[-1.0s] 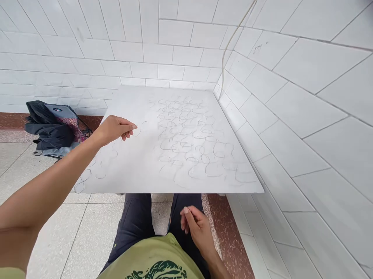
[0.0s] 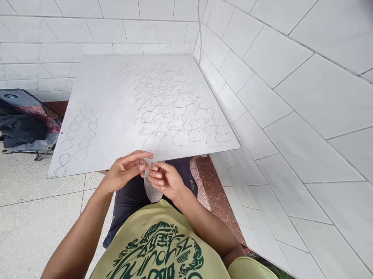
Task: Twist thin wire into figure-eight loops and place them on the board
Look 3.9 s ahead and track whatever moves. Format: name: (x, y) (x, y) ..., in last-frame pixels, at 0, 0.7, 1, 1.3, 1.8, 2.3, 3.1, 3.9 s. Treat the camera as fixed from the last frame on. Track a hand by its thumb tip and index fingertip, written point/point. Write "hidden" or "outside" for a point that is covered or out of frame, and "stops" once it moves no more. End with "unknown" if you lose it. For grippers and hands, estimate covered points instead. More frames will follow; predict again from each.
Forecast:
thin wavy wire: (148, 164) (149, 161) (151, 161) (149, 162) (148, 164) (143, 164) (141, 166) (140, 168)
left hand: (144, 167)/(152, 156) (149, 162)/(148, 169) (149, 163)/(148, 170) (146, 165)/(145, 171) (143, 169)/(143, 175) (137, 167)/(139, 172) (135, 165)/(141, 168) (138, 171)/(138, 162)
right hand: (154, 164)/(158, 169) (154, 165)/(153, 167) (154, 161)/(154, 171) (155, 158)/(152, 165) (154, 160)/(151, 170) (151, 163)/(148, 169) (149, 168)/(147, 175) (146, 171)/(146, 174)

